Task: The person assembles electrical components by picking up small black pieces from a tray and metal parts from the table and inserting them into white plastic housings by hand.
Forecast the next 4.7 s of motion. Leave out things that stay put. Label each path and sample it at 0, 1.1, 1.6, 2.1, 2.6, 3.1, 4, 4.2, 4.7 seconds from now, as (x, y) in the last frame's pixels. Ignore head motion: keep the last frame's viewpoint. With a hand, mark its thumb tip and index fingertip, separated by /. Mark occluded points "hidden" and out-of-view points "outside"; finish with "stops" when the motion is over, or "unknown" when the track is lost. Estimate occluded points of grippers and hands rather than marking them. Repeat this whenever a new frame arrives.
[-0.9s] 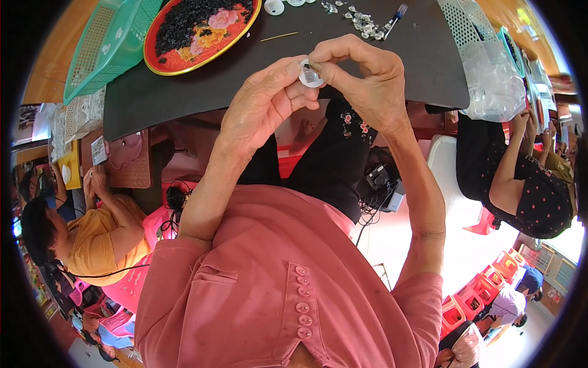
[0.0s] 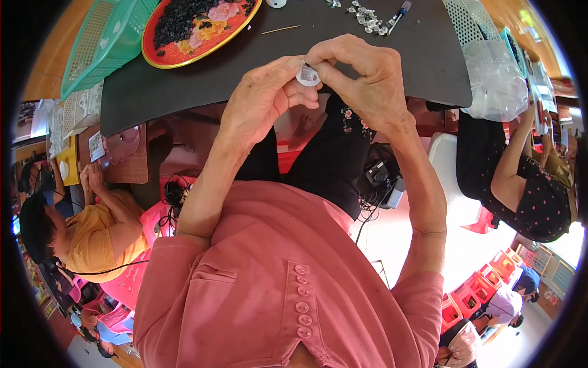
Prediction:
right hand: (323, 66)/(317, 61) (326, 71)/(322, 66) (326, 70)/(319, 68) (321, 68)/(318, 63) (324, 77)/(316, 60) (318, 87)/(313, 62) (330, 82)/(316, 60) (324, 88)/(317, 67) (332, 74)/(324, 65)

